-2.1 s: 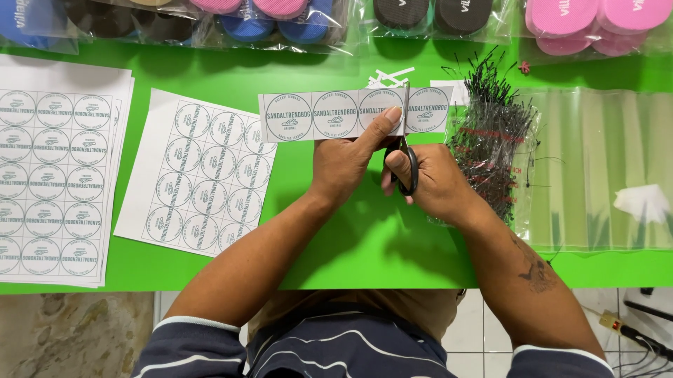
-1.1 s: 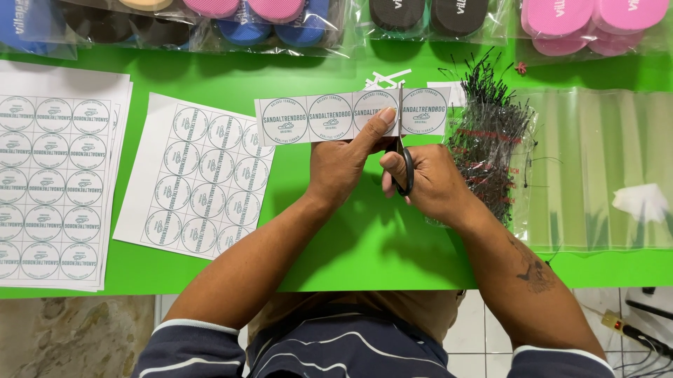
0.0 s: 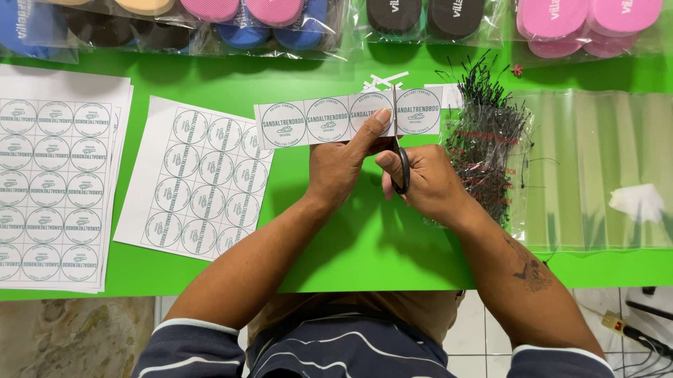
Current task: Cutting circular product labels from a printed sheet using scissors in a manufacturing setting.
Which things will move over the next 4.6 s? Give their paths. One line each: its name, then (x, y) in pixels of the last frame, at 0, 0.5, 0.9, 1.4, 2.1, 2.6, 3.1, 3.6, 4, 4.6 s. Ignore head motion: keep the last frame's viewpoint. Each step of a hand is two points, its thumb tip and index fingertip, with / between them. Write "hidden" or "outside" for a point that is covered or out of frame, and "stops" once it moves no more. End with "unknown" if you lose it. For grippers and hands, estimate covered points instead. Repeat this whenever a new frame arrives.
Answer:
strip of printed circular labels: (348, 118) (346, 118) (314, 119) (356, 103) (345, 82) (353, 88) (363, 99) stops
black-handled scissors: (396, 147) (396, 145) (470, 108) (480, 114) (467, 104) (393, 153) (392, 150) stops
left hand: (381, 122)/(374, 121) (381, 115)/(374, 115) (372, 116)/(358, 111) (380, 107)/(373, 124) (357, 90)/(355, 100) (362, 100)/(358, 97) (373, 111)/(373, 113) stops
right hand: (378, 152)/(388, 195) (378, 146)/(387, 194) (421, 120)/(411, 131) (411, 124)/(437, 105) (452, 118)/(410, 129) (386, 163)/(380, 190) (381, 157)/(377, 188) stops

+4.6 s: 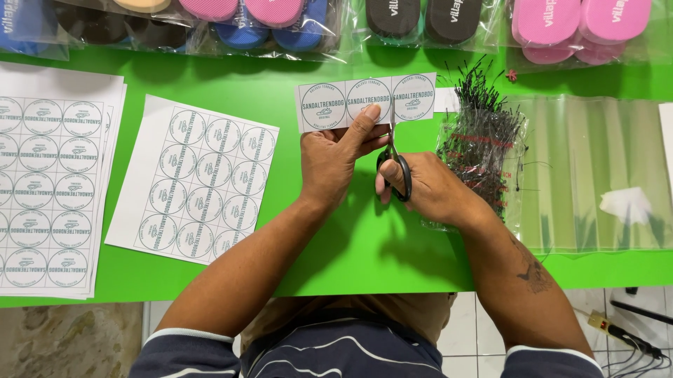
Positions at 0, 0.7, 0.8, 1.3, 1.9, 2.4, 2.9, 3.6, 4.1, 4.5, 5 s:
left hand: (377, 115)/(373, 116) (374, 114)/(370, 115) (374, 114)/(370, 115) (373, 111)/(369, 112) (376, 103)/(372, 108) (382, 107)/(376, 115) (382, 106)/(377, 115) (381, 107)/(376, 113) (380, 108)/(375, 112) (381, 101)/(375, 106) (383, 107)/(375, 115)
right hand: (380, 158)/(379, 194) (378, 159)/(382, 197) (380, 159)/(384, 197) (377, 159)/(385, 197) (367, 164)/(375, 196) (376, 159)/(375, 189) stops

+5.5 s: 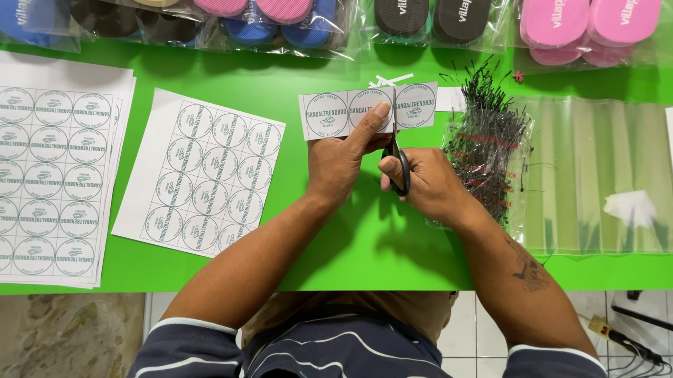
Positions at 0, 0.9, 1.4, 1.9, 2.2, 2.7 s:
left hand: (393, 102)/(383, 109) (393, 101)/(383, 109) (394, 101)/(382, 108) (395, 119)/(384, 123) (391, 120)/(379, 120) (388, 119)/(379, 119)

